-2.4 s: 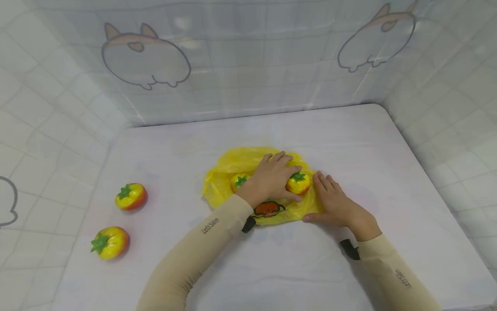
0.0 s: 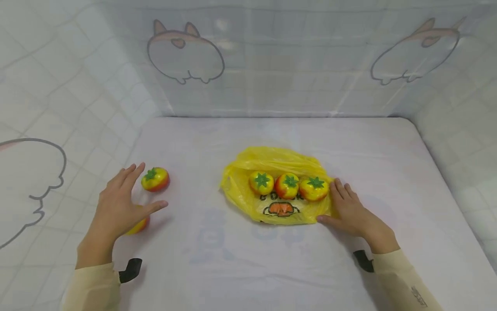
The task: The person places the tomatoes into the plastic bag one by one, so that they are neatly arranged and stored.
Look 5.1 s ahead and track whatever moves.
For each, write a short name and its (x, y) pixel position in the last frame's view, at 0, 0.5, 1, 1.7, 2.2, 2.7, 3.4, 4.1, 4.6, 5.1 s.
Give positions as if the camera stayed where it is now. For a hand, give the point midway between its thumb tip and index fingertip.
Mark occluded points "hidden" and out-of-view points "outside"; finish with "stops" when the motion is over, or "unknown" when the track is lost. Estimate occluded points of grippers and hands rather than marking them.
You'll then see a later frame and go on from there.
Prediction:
yellow-red toy tomato: (137, 222) (137, 222) (137, 222) (137, 222) (136, 219) (136, 219) (143, 207) (164, 194) (175, 183) (185, 180)
left hand: (145, 185) (129, 202) (125, 214) (126, 215) (129, 214) (129, 215) (139, 202) (161, 191) (172, 181) (181, 176)

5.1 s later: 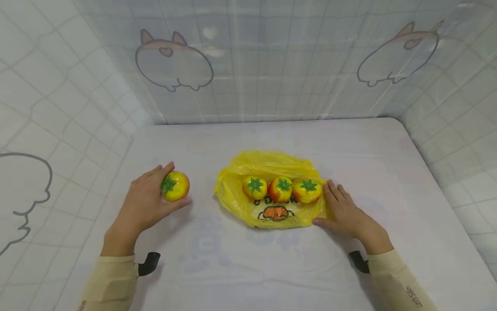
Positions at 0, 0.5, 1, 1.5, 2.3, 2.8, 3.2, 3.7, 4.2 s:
yellow-red toy tomato: (175, 186) (178, 188) (179, 189) (196, 187) (238, 194) (254, 205) (259, 212) (263, 218) (263, 213)
left hand: (173, 183) (175, 186) (178, 188) (195, 187) (237, 195) (253, 209) (258, 217) (263, 222) (265, 220)

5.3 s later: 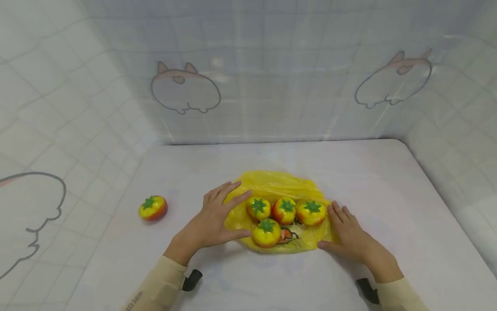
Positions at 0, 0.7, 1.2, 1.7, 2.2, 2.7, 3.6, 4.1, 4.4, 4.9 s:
yellow-red toy tomato: (153, 208) (153, 208) (153, 208) (153, 208) (153, 208) (153, 208) (153, 206) (152, 205) (158, 203) (174, 196)
left hand: (244, 215) (202, 202) (181, 199) (168, 199) (157, 200) (154, 202) (150, 203) (149, 202) (155, 199) (172, 193)

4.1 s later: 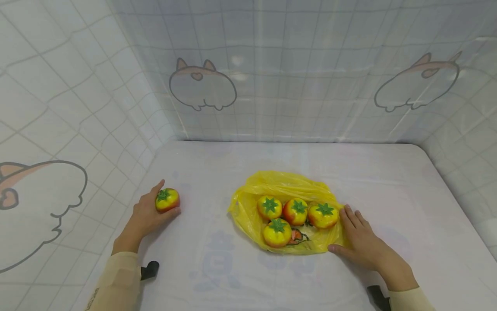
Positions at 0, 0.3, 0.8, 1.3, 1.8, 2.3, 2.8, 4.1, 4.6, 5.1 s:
yellow-red toy tomato: (167, 200) (173, 197) (189, 192) (209, 192) (225, 191) (245, 190) (268, 193) (294, 213) (304, 222) (312, 235)
left hand: (162, 195) (168, 193) (185, 188) (205, 189) (224, 189) (245, 188) (266, 193) (295, 212) (307, 222) (315, 235)

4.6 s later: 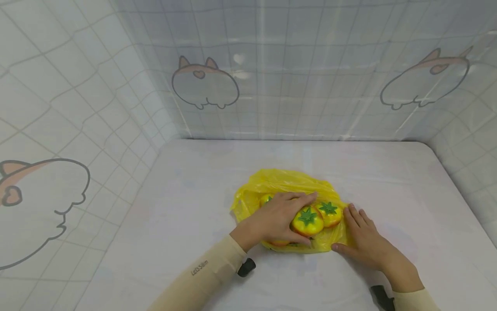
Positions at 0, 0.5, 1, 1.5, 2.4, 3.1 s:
yellow-red toy tomato: (308, 221) (315, 235) (315, 240) (312, 239) stops
left hand: (310, 221) (319, 234) (318, 240) (314, 239) (309, 235) (278, 207)

